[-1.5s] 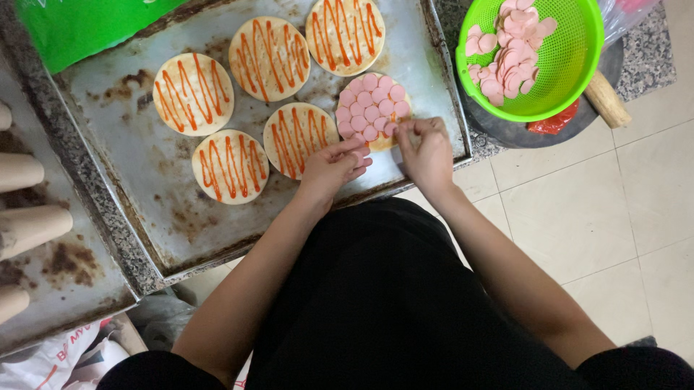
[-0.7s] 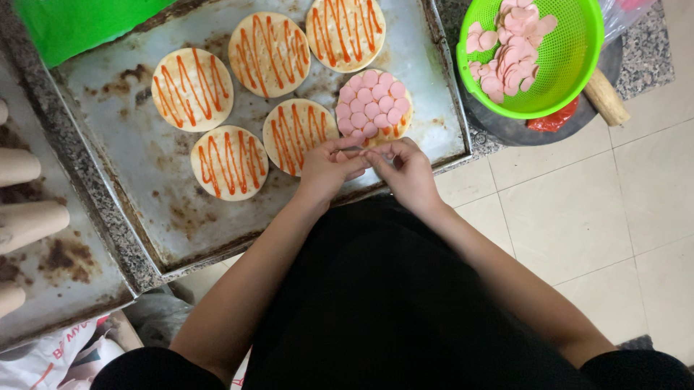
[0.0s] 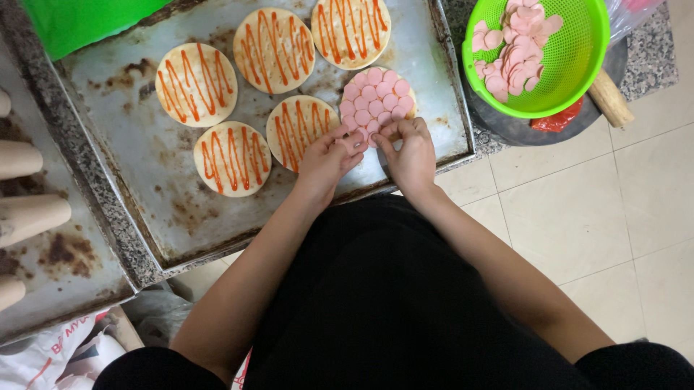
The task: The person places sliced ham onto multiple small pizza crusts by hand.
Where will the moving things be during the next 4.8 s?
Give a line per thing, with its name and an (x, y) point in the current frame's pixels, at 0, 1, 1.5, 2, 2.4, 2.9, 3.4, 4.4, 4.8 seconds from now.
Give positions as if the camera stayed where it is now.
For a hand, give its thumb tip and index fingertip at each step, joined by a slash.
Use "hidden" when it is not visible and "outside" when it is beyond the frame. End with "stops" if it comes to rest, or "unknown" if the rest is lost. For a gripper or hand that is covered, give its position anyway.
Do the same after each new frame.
small handful of ham slices: (357, 141) (357, 152) (351, 151) (350, 150) (358, 148) (370, 159) (360, 162) (369, 157) (365, 159)
left hand: (348, 145)/(350, 130) (356, 139)/(364, 143) (345, 140)/(354, 144) (345, 140)/(352, 143) (352, 141)/(361, 146) (370, 153)/(373, 153) (363, 153)/(365, 150) (367, 155)/(371, 150) (363, 154)/(365, 148)
right hand: (375, 137)/(386, 134) (369, 152)/(375, 140) (387, 158)/(391, 150) (393, 136)/(398, 132) (388, 145)/(393, 139) (386, 156)/(386, 156) (402, 134)/(413, 134) (386, 154)/(388, 149) (412, 123)/(420, 121)

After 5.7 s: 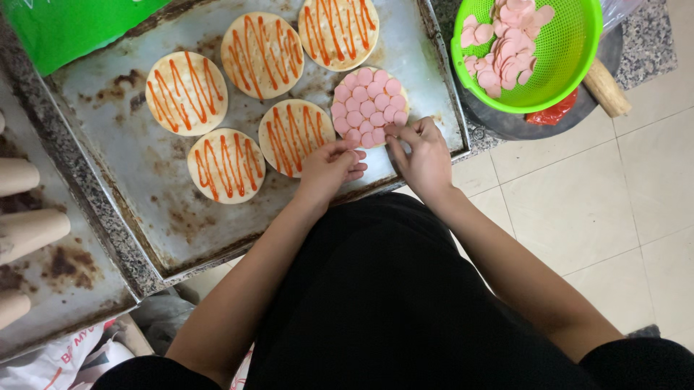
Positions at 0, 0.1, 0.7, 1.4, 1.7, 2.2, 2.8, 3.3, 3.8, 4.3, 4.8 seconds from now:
small handful of ham slices: (352, 163) (354, 163) (359, 153) (342, 174) (319, 178) (324, 163) (305, 155) (297, 152) stops
round ham slice: hidden hidden hidden hidden hidden hidden (323, 112) (302, 107) stops
left hand: (353, 155)/(357, 147) (356, 156)/(361, 147) (352, 155)/(361, 143) (340, 156)/(350, 149) (317, 160)/(325, 158) (324, 160)/(330, 149) (299, 153)/(309, 144) (294, 139)/(303, 138) (292, 144)/(299, 140) (290, 153)/(296, 140) (295, 145)/(302, 142)
right hand: (390, 142)/(389, 131) (389, 142)/(388, 132) (384, 150)/(383, 136) (390, 162)/(396, 155) (389, 166)/(396, 160) (356, 133)/(362, 128) (324, 110)/(331, 105) (296, 119)/(299, 114) (314, 131)/(318, 125) (313, 119)/(316, 110) (297, 145)/(302, 135)

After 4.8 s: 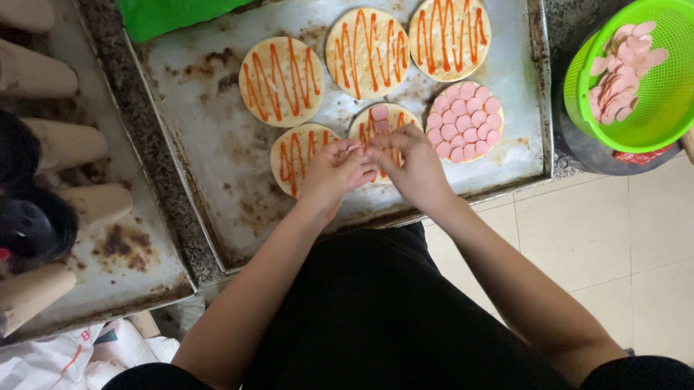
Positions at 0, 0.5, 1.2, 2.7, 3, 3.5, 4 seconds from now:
small handful of ham slices: (357, 155) (346, 157) (344, 156) (341, 150) (342, 150) (351, 149) (356, 154)
left hand: (360, 148)/(363, 145) (347, 151)/(349, 141) (347, 154)/(350, 138) (344, 157)/(342, 123) (348, 164)/(344, 122) (355, 156)/(354, 127) (348, 144)/(349, 129)
right hand: (372, 153)/(376, 142) (391, 144)/(398, 139) (367, 127)/(379, 123) (390, 130)/(393, 129) (399, 110)/(409, 108) (395, 110)/(407, 105) (361, 158)/(366, 141)

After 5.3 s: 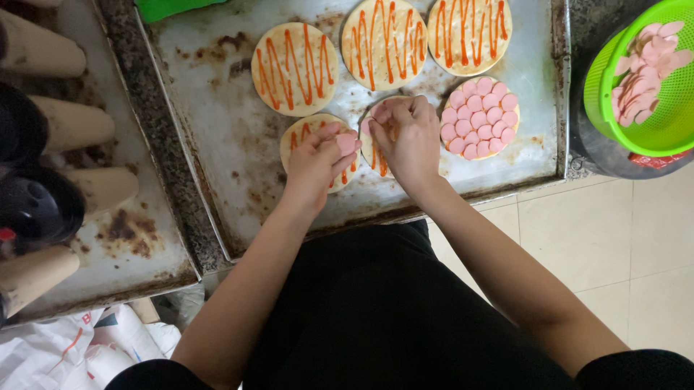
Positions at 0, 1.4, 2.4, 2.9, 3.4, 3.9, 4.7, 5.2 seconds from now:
small handful of ham slices: (345, 143) (345, 144) (348, 147) (363, 153) hidden hidden hidden hidden
left hand: (340, 142)/(340, 127) (347, 144)/(342, 127) (355, 144)/(355, 132) (353, 121)/(374, 122) (361, 135)/(369, 126) (367, 139)/(371, 131) (429, 163)/(433, 153) (466, 159)/(467, 149)
right hand: (372, 125)/(381, 115) (374, 145)/(384, 140) (388, 125)/(399, 126) (371, 161)/(375, 139) (414, 126)/(425, 127) (433, 122)/(447, 125) (533, 89)/(582, 88) (576, 92)/(575, 84)

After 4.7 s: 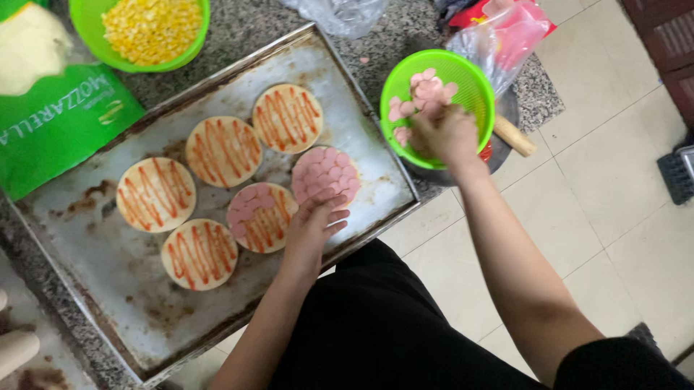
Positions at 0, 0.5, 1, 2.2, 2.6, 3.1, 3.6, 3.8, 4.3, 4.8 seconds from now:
large handful of ham slices: hidden (443, 116) (505, 111) (480, 117) (418, 160) (337, 190) (295, 191) (276, 197) (256, 205) (265, 204)
round ham slice: hidden hidden hidden hidden hidden (395, 102) (366, 106) (336, 120) (299, 151) (287, 160)
left hand: (328, 205)/(333, 196) (356, 194)/(361, 184) (451, 119)/(462, 125) (473, 81)/(503, 82) (412, 130)/(430, 128) (331, 170)/(343, 171) (301, 194)/(301, 171) (286, 195)/(287, 180) (259, 199)/(266, 188) (274, 199)/(279, 190)
right hand: (411, 120)/(452, 109) (442, 115)/(441, 109) (510, 102)/(500, 95) (485, 138)/(508, 113) (436, 170)/(437, 149) (373, 173)/(371, 162) (372, 103)/(382, 102) (354, 120)/(354, 123) (310, 151)/(320, 146) (302, 183)/(305, 179)

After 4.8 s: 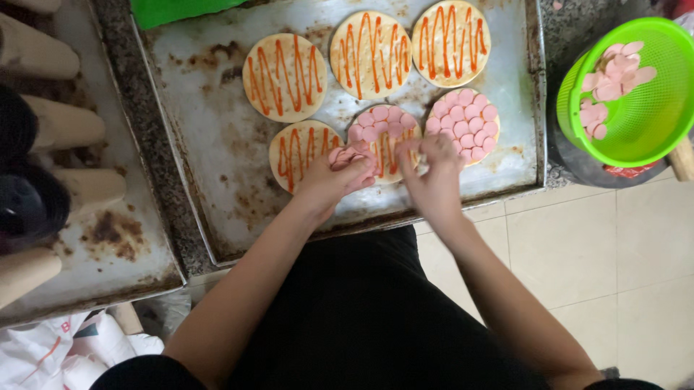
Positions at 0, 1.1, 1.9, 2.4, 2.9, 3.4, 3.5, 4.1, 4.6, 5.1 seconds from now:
large handful of ham slices: (351, 161) (332, 153) (345, 163) (350, 174) (347, 170) (344, 169) (344, 169) (345, 167) (345, 168) (350, 166)
left hand: (365, 159)/(366, 151) (335, 147)/(338, 137) (339, 152)/(347, 146) (350, 159)/(357, 155) (352, 164)/(359, 159) (348, 160)/(356, 157) (347, 161)/(354, 158) (349, 163)/(357, 157) (350, 164)/(357, 158) (356, 167)/(355, 159)
right hand: (401, 151)/(405, 148) (376, 164)/(384, 160) (367, 163)/(374, 154) (358, 166)/(363, 149) (387, 160)/(394, 158) (385, 143)/(397, 143) (386, 145)/(398, 141) (383, 148)/(394, 144) (383, 148)/(396, 149) (372, 174)/(379, 163)

